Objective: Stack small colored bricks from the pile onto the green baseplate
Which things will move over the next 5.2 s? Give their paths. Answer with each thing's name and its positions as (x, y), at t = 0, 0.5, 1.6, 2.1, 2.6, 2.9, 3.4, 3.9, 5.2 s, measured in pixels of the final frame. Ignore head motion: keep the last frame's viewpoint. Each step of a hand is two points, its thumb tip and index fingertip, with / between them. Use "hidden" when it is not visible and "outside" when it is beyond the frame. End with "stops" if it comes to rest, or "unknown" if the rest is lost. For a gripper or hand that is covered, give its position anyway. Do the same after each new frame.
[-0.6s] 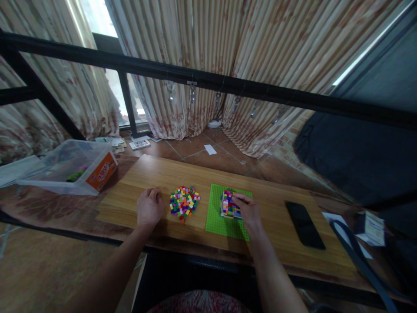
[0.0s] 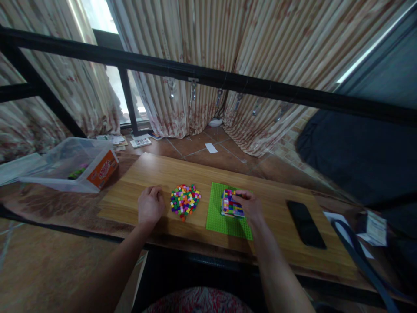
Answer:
small orange-red brick: (183, 219) (183, 219) (183, 219) (183, 219) (183, 219) (202, 219) (236, 201) (235, 198) hidden
right hand: (232, 195)/(235, 193) (231, 194)/(235, 193) (244, 196)/(243, 195) (190, 220)/(187, 221) (186, 220)/(182, 223) (204, 220)/(198, 220) (238, 202)/(233, 200) (237, 196)/(232, 195) unknown

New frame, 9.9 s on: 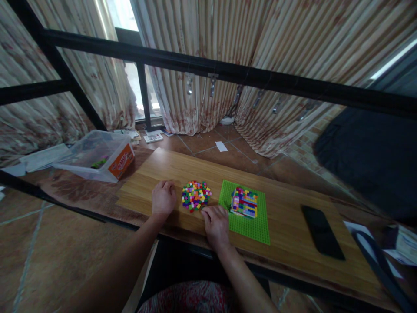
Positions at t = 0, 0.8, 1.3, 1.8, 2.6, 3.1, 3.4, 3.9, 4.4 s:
small red brick: hidden (198, 214) (199, 213) (252, 202) (249, 196) (250, 196) hidden hidden hidden
right hand: (203, 211)/(201, 215) (201, 216)/(198, 214) (201, 213)/(197, 215) (252, 203)/(248, 201) (249, 195)/(247, 197) (252, 195)/(248, 196) (255, 191)/(255, 190) (249, 191)/(248, 190) (250, 196)/(247, 192)

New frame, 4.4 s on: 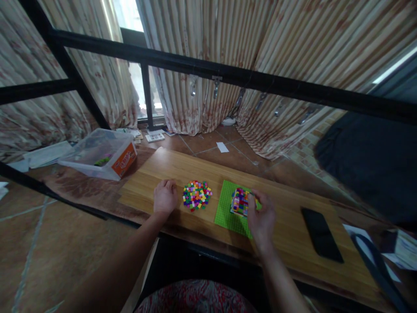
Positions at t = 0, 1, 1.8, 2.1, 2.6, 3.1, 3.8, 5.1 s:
small plastic brick: hidden (223, 209) (251, 197) (254, 197) (252, 193) hidden hidden hidden
right hand: (250, 197)/(247, 193) (224, 211)/(221, 209) (252, 198)/(250, 196) (256, 197)/(253, 196) (252, 193)/(252, 192) (251, 193)/(251, 192) (252, 193)/(250, 192) (254, 199)/(250, 193)

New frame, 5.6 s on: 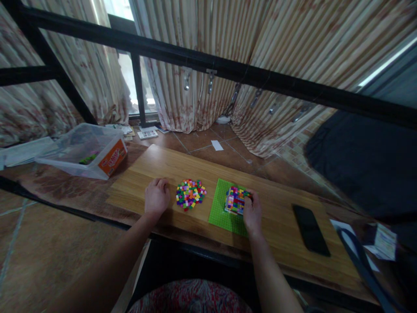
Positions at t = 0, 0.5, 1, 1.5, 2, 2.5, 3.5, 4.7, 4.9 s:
small toy brick: hidden hidden hidden hidden (199, 201) (227, 198) (250, 197) hidden hidden
right hand: (247, 198)/(245, 192) (247, 198)/(244, 192) (247, 197)/(245, 191) (208, 203)/(201, 200) (202, 203)/(197, 203) (229, 202)/(224, 200) (246, 197)/(249, 192) (228, 203)/(224, 202) (203, 210)/(198, 209)

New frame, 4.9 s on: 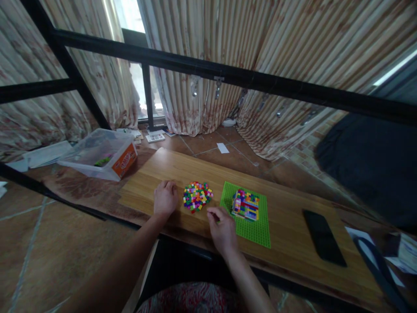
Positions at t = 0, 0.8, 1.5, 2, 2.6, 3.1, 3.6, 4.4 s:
small pink brick: hidden hidden (202, 211) (206, 208) (205, 206) (202, 202) (221, 210) (258, 201)
right hand: (210, 212)/(205, 212) (204, 213)/(200, 211) (203, 214)/(199, 213) (208, 205)/(205, 206) (207, 205)/(205, 207) (202, 204)/(200, 202) (224, 210)/(218, 213) (259, 201)/(257, 202)

